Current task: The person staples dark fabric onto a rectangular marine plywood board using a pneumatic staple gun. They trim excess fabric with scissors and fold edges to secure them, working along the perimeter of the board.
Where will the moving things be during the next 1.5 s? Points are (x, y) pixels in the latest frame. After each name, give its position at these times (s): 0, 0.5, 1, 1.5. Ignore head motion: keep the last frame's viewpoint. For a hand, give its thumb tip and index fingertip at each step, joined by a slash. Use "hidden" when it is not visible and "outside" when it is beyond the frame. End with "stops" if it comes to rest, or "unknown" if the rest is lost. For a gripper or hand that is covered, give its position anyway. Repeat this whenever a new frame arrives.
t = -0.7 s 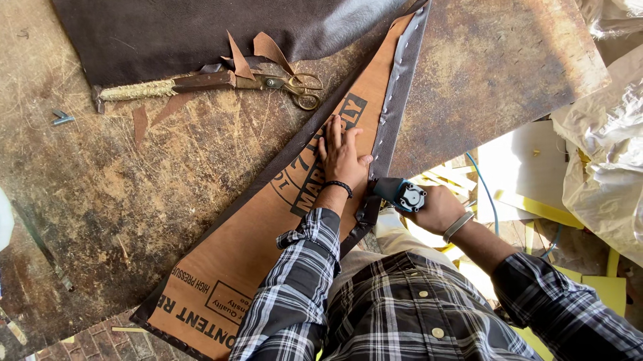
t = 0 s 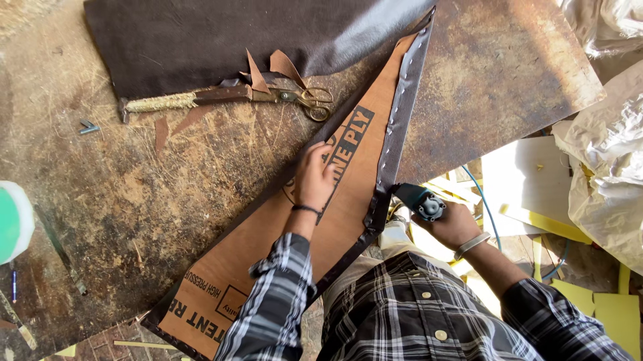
tapered plywood board with dark fabric cover: (316, 211) (314, 211) (375, 125) (397, 91)
blue pneumatic staple gun: (424, 204) (467, 144) (501, 131) (501, 131)
left hand: (331, 165)/(324, 146) (297, 198)/(277, 188) (310, 215)/(292, 173) outside
right hand: (412, 218)/(426, 212) (446, 162)/(459, 130) (477, 48)/(460, 64) (469, 26)/(445, 32)

